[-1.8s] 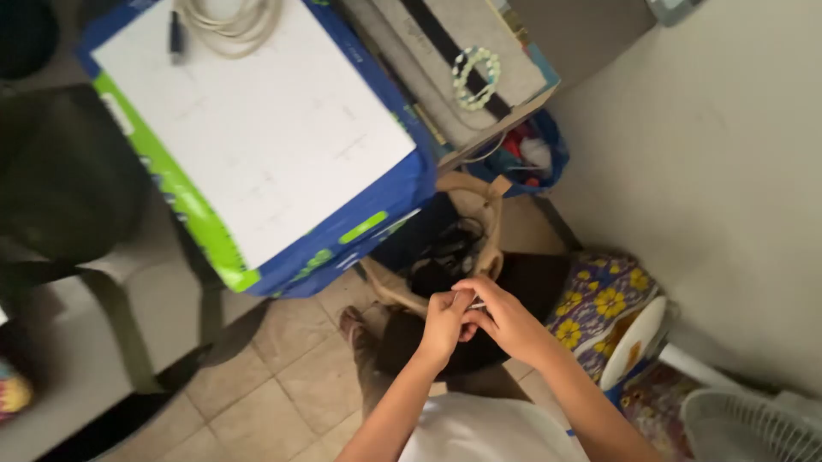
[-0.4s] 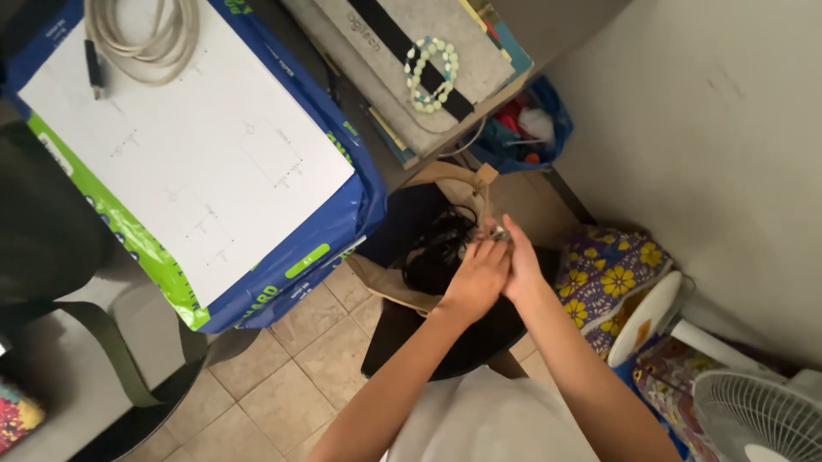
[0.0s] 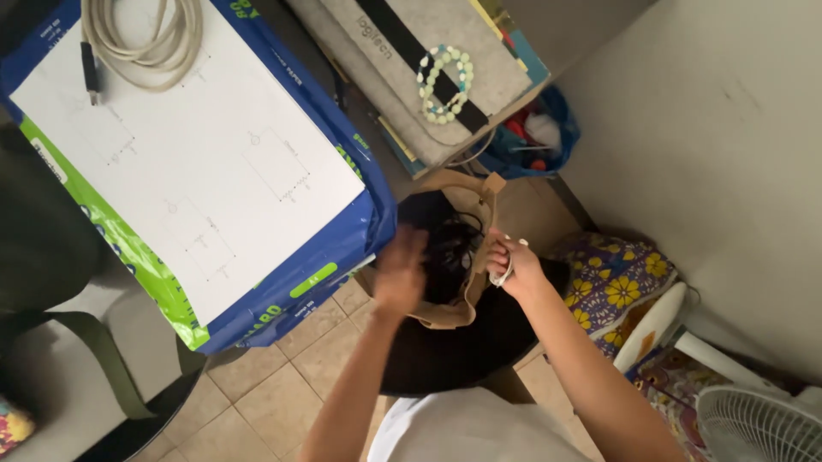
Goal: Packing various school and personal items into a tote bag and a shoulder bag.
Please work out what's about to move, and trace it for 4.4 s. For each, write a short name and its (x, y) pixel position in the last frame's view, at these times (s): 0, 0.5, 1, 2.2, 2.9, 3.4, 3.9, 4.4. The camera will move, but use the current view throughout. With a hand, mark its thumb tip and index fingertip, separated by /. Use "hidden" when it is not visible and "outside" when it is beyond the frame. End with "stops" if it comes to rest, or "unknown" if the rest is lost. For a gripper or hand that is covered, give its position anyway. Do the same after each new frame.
white wired earphones: (505, 266) (499, 261) (481, 233) hidden hidden hidden hidden hidden
tan tote bag: (443, 250) (450, 244) (441, 257) (460, 249) (509, 259) (479, 239) (460, 262) (460, 262)
pale green bead bracelets: (444, 85) (444, 85) (444, 85) (444, 85) (444, 85) (444, 85) (444, 85) (452, 61)
left hand: (415, 269)/(420, 232) (410, 257)/(404, 245) (452, 308)/(453, 306) (416, 262)/(412, 228) (422, 274)/(413, 241) (426, 292)/(416, 253) (430, 235)/(404, 167) (456, 98)/(426, 49)
right hand: (504, 238)/(493, 231) (487, 234)/(474, 230) (488, 243)/(485, 239) (434, 253)/(433, 248) (410, 256)/(406, 246) (433, 267)/(429, 252) (463, 109)/(459, 90) (455, 64)/(456, 40)

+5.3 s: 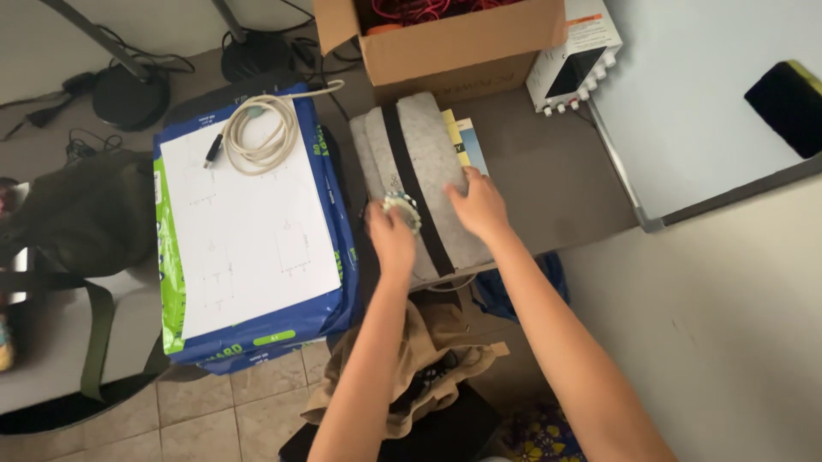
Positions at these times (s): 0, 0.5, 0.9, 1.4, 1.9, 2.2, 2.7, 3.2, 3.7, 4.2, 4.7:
tan tote bag: (424, 366) (424, 366) (424, 366) (424, 366) (397, 360) (400, 354) (413, 341) (422, 342) (424, 340) (409, 351) (413, 348)
pale green bead bracelets: (401, 213) (415, 224) (446, 197) (443, 191) stops
grey felt Logitech case with black strap: (417, 186) (460, 219) (525, 263) (520, 308) (502, 407) (465, 447) (429, 446) (434, 439) (438, 443) (445, 445) (447, 439)
left hand: (394, 209)/(390, 204) (400, 218)/(403, 219) (444, 197)/(438, 190) (465, 300)/(463, 269) (383, 396)/(409, 361) (371, 339)/(377, 315) (389, 382)/(388, 333) (394, 357)/(411, 330) (424, 356)/(434, 348) (394, 357)/(412, 338) (397, 389)/(419, 350)
right hand: (445, 184)/(467, 167) (482, 201)/(470, 203) (558, 264)/(541, 255) (551, 312)/(539, 293) (528, 402)/(537, 383) (483, 440)/(499, 421) (439, 437)/(458, 409) (444, 433)/(467, 407) (448, 436)/(472, 417) (451, 437)/(472, 415) (452, 428)/(471, 405)

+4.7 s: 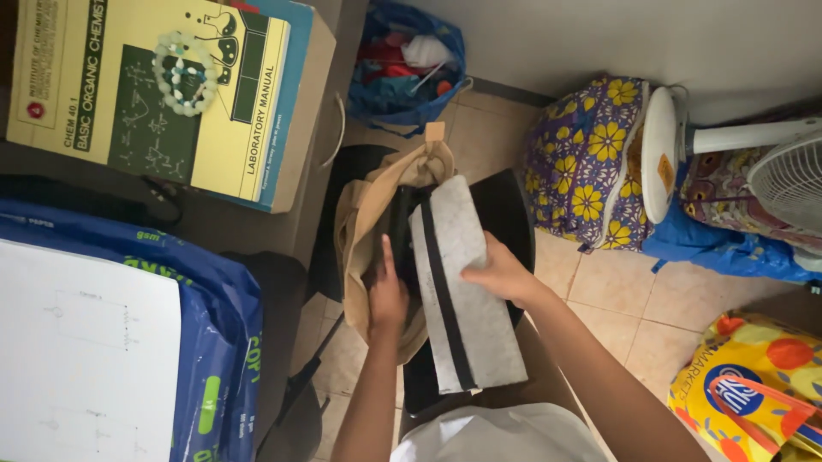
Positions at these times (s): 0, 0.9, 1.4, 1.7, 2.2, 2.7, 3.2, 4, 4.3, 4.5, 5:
tan tote bag: (383, 237) (390, 242) (406, 235) (420, 239) (416, 233) (413, 248) stops
grey felt Logitech case with black strap: (465, 287) (415, 258) (419, 230) (424, 223) (400, 228) (397, 223) (401, 217) (392, 211) stops
left hand: (398, 285)/(381, 239) (366, 283)/(357, 261) (380, 322)/(334, 316) (406, 346)/(374, 323) (412, 344)/(378, 323) (402, 272)/(379, 253) (403, 264)/(384, 253) stops
right hand: (462, 274)/(462, 237) (413, 243)/(426, 219) (421, 225)/(444, 198) (426, 219)/(452, 194) (405, 237)/(401, 224) (419, 257)/(407, 236) (428, 254)/(416, 238) (431, 281)/(426, 275) (409, 315)/(400, 311) (407, 306)/(394, 293) (405, 308)/(396, 296)

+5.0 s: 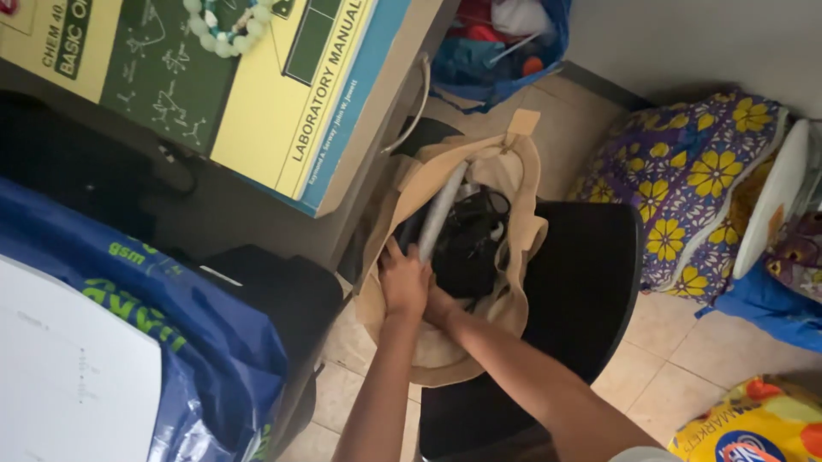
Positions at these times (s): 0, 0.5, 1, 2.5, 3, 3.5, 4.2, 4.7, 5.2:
grey felt Logitech case with black strap: (441, 214) (437, 214) (430, 246) (441, 242) (433, 247) (400, 275) stops
left hand: (429, 264)/(412, 248) (427, 264)/(410, 242) (410, 240)/(393, 216) (434, 293)/(401, 253) (419, 299)/(403, 262) (308, 398)/(295, 365) outside outside outside
right hand: (415, 301)/(408, 285) (420, 276)/(420, 277) (428, 239)/(444, 224) (446, 251)/(456, 238) (419, 287)/(434, 253) (310, 459)/(290, 435) outside outside outside

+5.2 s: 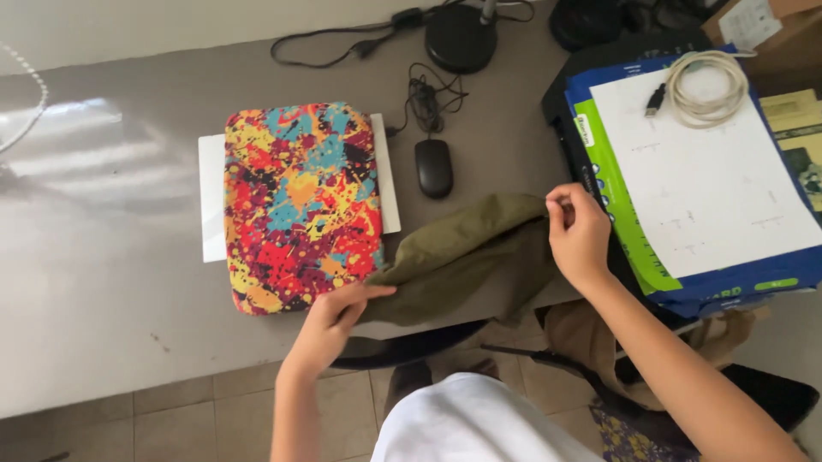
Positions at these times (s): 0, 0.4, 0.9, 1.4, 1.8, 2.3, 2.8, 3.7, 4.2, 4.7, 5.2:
olive green shoulder bag: (465, 261) (484, 254) (481, 247) (481, 262) (481, 262) (481, 262) (481, 262) (481, 262) (523, 233) (491, 239) (494, 236)
folded grey cloth: hidden (468, 238) (448, 248) (485, 246) (514, 220) (561, 191) (621, 32) (610, 33) stops
left hand: (364, 308)/(387, 289) (436, 255)/(445, 221) (410, 264)/(430, 193) (480, 239)/(470, 201) (509, 178)/(496, 179) (553, 196)/(557, 189) (609, 21)/(601, 25) (558, 31)/(560, 20) (512, 225)/(516, 212) (418, 253)/(438, 219) (457, 232)/(459, 223)
right hand: (547, 201)/(555, 199) (484, 295)/(459, 266) (465, 273)/(447, 237) (506, 239)/(489, 221) (527, 219)/(524, 219) (600, 182)/(579, 180) (640, 52)/(662, 27) (588, 38)/(588, 14) (528, 237)/(519, 239) (512, 266)/(485, 218) (502, 230)/(489, 206)

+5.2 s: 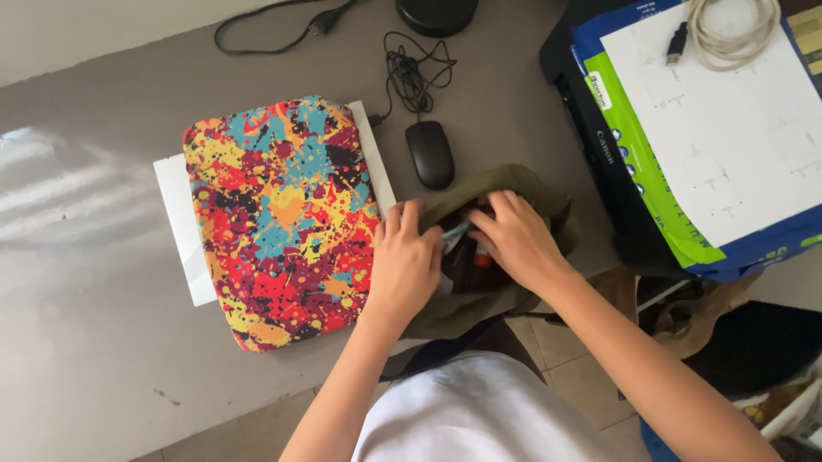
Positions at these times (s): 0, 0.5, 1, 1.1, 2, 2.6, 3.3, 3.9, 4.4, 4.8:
olive green shoulder bag: (478, 250) (462, 254) (449, 254) stops
light blue index card pack: (456, 231) (569, 177) (589, 260) (581, 252) (595, 285) (570, 288) (691, 282) (731, 292) (795, 291) (817, 278)
small white tube with green end: hidden hidden (525, 240) (569, 248) hidden hidden hidden hidden hidden hidden
glue stick with orange cap: (483, 254) (483, 254) (479, 250) (478, 249) (472, 244) (541, 297) (678, 342) (734, 337) (768, 334) (795, 317)
left hand: (436, 247)/(436, 237) (454, 258)/(458, 239) (513, 253)/(518, 224) (566, 264)/(567, 235) (472, 257)/(457, 242) (548, 330)/(532, 319) (443, 264)/(430, 245) (489, 261)/(475, 242) (692, 298)/(704, 279) (725, 198)/(729, 172)
right hand: (484, 232)/(467, 209) (586, 184)/(595, 172) (620, 255)/(603, 248) (610, 257)/(585, 244) (604, 293)/(589, 275) (590, 289)/(550, 263) (700, 282)/(667, 270) (744, 294)/(695, 275) (805, 289)/(782, 277) outside/(806, 269)

